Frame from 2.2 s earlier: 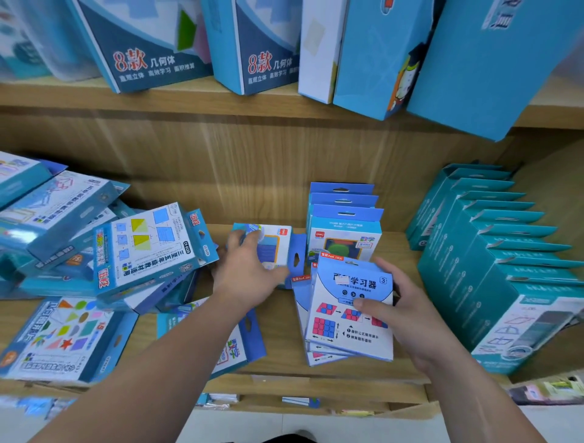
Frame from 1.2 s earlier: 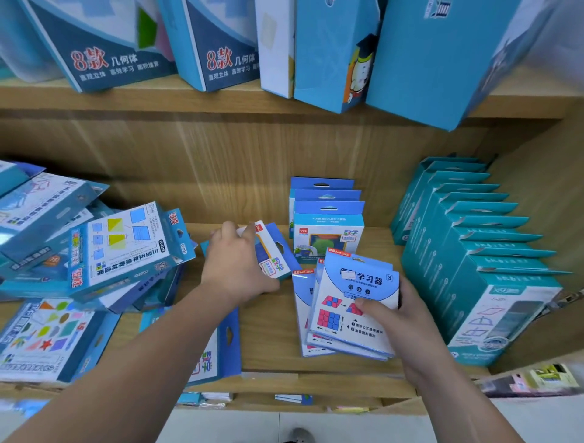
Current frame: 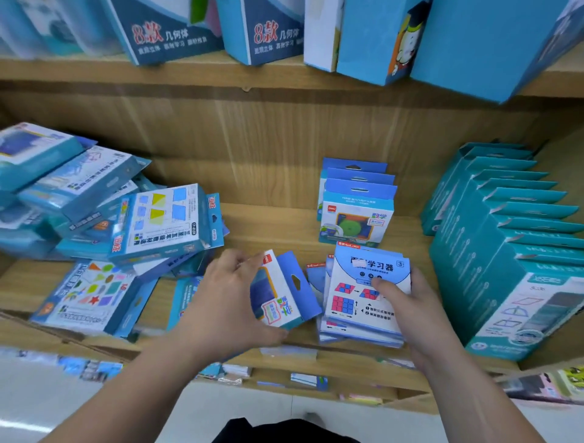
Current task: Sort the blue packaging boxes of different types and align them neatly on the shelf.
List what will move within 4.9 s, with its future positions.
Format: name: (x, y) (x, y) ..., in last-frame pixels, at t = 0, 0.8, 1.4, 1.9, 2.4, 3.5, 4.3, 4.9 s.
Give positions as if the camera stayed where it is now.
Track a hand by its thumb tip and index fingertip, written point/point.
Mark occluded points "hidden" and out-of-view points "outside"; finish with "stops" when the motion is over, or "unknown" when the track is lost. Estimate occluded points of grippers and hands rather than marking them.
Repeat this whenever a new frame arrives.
bunch of blue-white area learner boxes: (365, 295) (332, 299) (333, 290) (322, 270) (292, 221) (289, 203) (282, 199) (279, 200)
teal counting sticks box: (271, 292) (208, 311) stops
bunch of teal boxes with green circle picture: (356, 208) (356, 208) (356, 208) (356, 208) (356, 208) (356, 205) (346, 202) (343, 202)
left hand: (286, 336)/(267, 251) (285, 293)/(275, 256) (305, 281)/(316, 278) (298, 266)/(296, 242) (281, 225)/(275, 177) (279, 214)/(265, 175) (285, 217)/(256, 179) (281, 222)/(234, 184)
right hand: (372, 279)/(379, 265) (342, 281)/(349, 276) (360, 272)/(354, 271) (339, 270)/(344, 254) (307, 235)/(320, 207) (360, 217)/(379, 191) (348, 210)/(363, 188) (343, 214)/(379, 187)

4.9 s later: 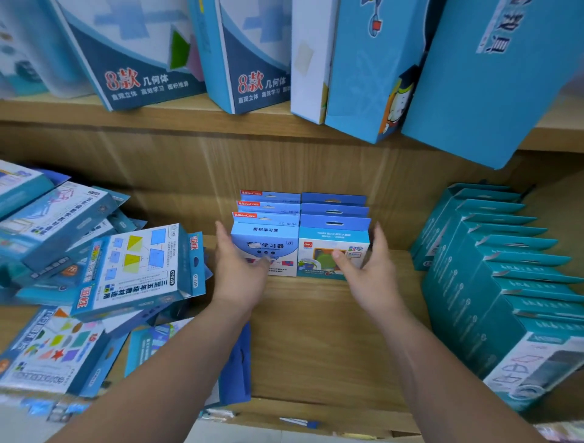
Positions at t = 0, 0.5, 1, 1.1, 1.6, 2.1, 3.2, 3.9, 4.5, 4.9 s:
bunch of blue-white area learner boxes: (266, 237) (267, 219) stops
teal box with yellow triangles and blue quadrilaterals: (140, 269) (140, 269) (131, 270) (133, 267) (162, 267) (302, 321) (292, 347) stops
blue-white area learner box: (128, 322) (128, 322) (128, 322) (128, 322) (128, 322) (122, 283) (198, 256) (264, 263) (261, 251) (261, 251)
teal box with wireframe solids picture: hidden hidden hidden hidden hidden (20, 284) (20, 284) (116, 281) (105, 281) (122, 301)
left hand: (268, 260)/(218, 221) (169, 299)/(172, 293) (73, 306)/(74, 285) (68, 301)/(75, 284) (76, 316)/(81, 295) (100, 333)/(95, 291) (132, 324)/(126, 285) (147, 315)/(123, 291) (122, 331)/(124, 297) (120, 380)/(135, 287)
right hand: (333, 253)/(369, 223) (236, 279)/(241, 267) (167, 266)/(184, 260) (162, 271)/(184, 260) (178, 272)/(199, 257) (336, 335)/(331, 330) (237, 274)/(240, 269) (287, 266)/(294, 253) (204, 270)/(199, 279) (210, 286)/(214, 267)

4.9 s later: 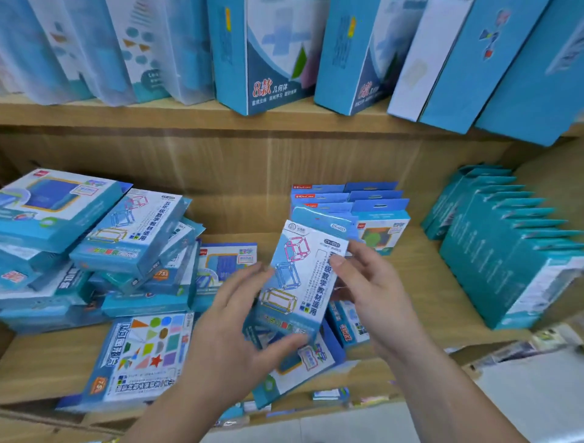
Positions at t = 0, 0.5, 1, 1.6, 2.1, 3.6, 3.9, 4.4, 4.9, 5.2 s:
bunch of blue-white area learner boxes: (319, 198) (319, 198) (319, 198) (319, 198) (319, 198) (340, 205) (341, 204) (342, 199) stops
teal counting sticks box: (297, 361) (297, 361) (297, 361) (297, 361) (297, 361) (297, 361) (297, 361) (297, 361) (297, 338) (297, 340)
bunch of teal boxes with green circle picture: (378, 219) (378, 219) (378, 219) (378, 219) (378, 219) (397, 219) stops
teal box with yellow triangles and blue quadrilaterals: (351, 322) (351, 322) (351, 322) (351, 322) (351, 322) (351, 322) (351, 322) (351, 322) (357, 306) (361, 306)
blue-white area learner box: (336, 209) (336, 209) (336, 209) (336, 209) (336, 209) (349, 241) stops
teal box with wireframe solids picture: (301, 272) (416, 269) (459, 238) (450, 216) (438, 204) stops
left hand: (306, 338)/(279, 268) (389, 276)/(384, 260) (432, 245)/(425, 236) (444, 236)/(432, 214) (362, 221)/(335, 191) (360, 245)/(333, 223) (359, 245)/(333, 223) (333, 264)/(308, 238) (331, 368)/(289, 299) (315, 383)/(288, 289)
right hand: (332, 260)/(327, 246) (429, 261)/(425, 236) (442, 278)/(452, 241) (424, 269)/(426, 234) (416, 252)/(420, 219) (403, 250)/(423, 220) (402, 252)/(422, 222) (394, 272)/(393, 256) (356, 327)/(350, 271) (356, 325)/(364, 268)

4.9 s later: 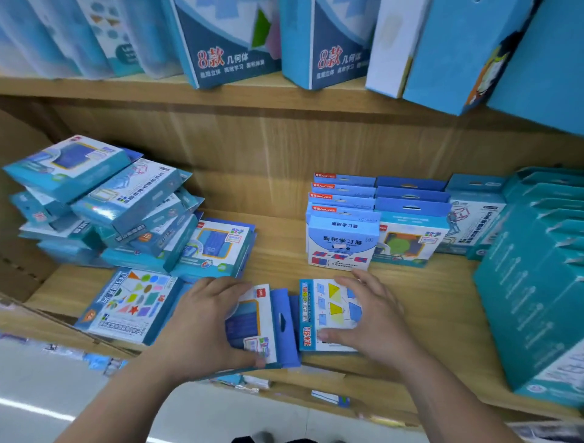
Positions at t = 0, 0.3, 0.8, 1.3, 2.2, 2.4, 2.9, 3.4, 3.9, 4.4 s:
teal counting sticks box: (245, 326) (217, 325) (187, 322) (197, 322) (220, 223) (238, 203) (264, 190) (267, 176) stops
teal counting sticks box: (215, 247) (215, 247) (215, 247) (215, 247) (215, 247) (215, 247) (215, 247) (215, 244) (221, 250) (246, 201)
left hand: (263, 366)/(253, 286) (241, 375)/(253, 276) (229, 360)/(233, 291) (214, 366)/(228, 288) (218, 230)/(212, 207) (225, 227)/(222, 195) (229, 266)/(225, 254) (225, 267)/(227, 248) (217, 272)/(224, 244) (223, 209)/(220, 181)
right hand: (315, 334)/(336, 273) (320, 332)/(354, 273) (305, 336)/(349, 288) (218, 349)/(263, 320) (267, 214)/(282, 184) (267, 196)/(276, 179) (279, 188)/(285, 173) (249, 205)/(261, 196) (234, 244)/(241, 247) (257, 205)/(267, 182)

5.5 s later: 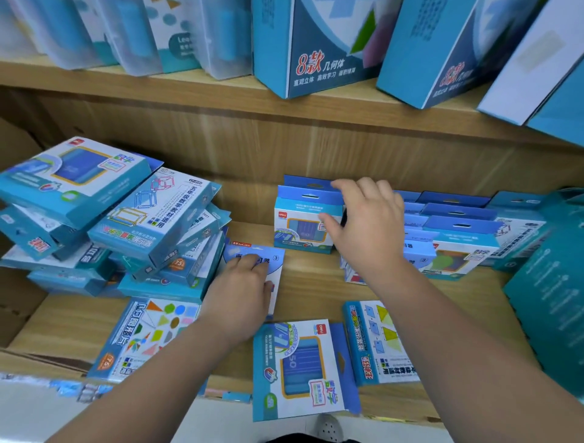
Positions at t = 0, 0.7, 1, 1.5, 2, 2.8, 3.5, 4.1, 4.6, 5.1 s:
teal counting sticks box: (303, 368) (303, 368) (303, 368) (303, 368) (303, 368) (303, 368) (303, 368) (301, 365) (275, 313) (294, 233)
teal box with yellow triangles and blue quadrilaterals: (383, 341) (383, 341) (383, 341) (383, 341) (383, 341) (383, 341) (396, 341) (419, 353) (387, 352) (377, 346)
teal counting sticks box: (308, 221) (321, 205) stops
blue-white area learner box: (255, 274) (249, 277) (259, 275) (318, 258) (387, 265) (390, 268) (387, 273) stops
left hand: (266, 284)/(263, 271) (245, 315)/(261, 302) (245, 306)/(263, 292) (286, 280)/(266, 236) (356, 263)/(353, 243) (372, 273)/(367, 240) (369, 294)/(360, 256) (320, 429)/(300, 311) (317, 348)/(232, 281) (328, 254)/(264, 229)
right hand: (325, 217)/(338, 190) (273, 277)/(269, 268) (275, 275)/(285, 260) (351, 282)/(356, 244) (422, 284)/(425, 268) (414, 279)/(410, 250) (403, 321)/(418, 284) (424, 346)/(432, 297) (391, 355)/(399, 308) (382, 352)/(396, 308)

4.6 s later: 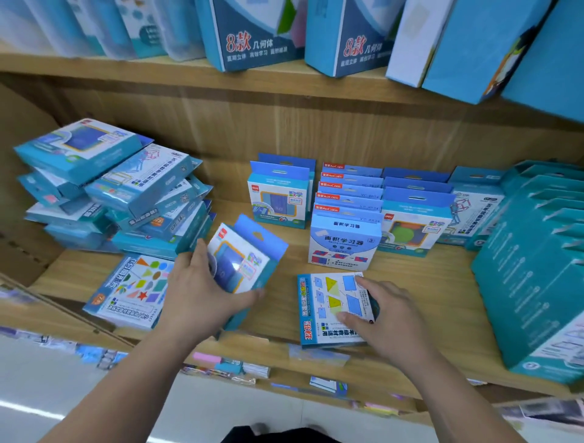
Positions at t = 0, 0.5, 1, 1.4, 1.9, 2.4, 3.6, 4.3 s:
teal counting sticks box: (237, 267) (266, 204) (283, 206) stops
teal box with yellow triangles and blue quadrilaterals: (336, 308) (329, 303) (326, 301) (326, 301) (316, 305) (290, 307) (229, 270) (249, 291)
blue box with colourful shapes: (135, 290) (135, 290) (135, 290) (135, 290) (135, 290) (135, 290) (157, 290) (180, 301)
left hand: (264, 292)/(202, 238) (293, 222)/(239, 200) (290, 216)/(267, 203) (289, 216)/(274, 195) (280, 258)/(264, 237) (282, 324)/(267, 284) (160, 285)/(137, 265) (139, 342)/(155, 280)
right hand: (340, 311)/(356, 273) (334, 308)/(354, 273) (333, 306)/(353, 269) (333, 305)/(351, 268) (324, 310)/(340, 267) (295, 302)/(314, 288) (225, 280)/(244, 260) (242, 319)/(254, 275)

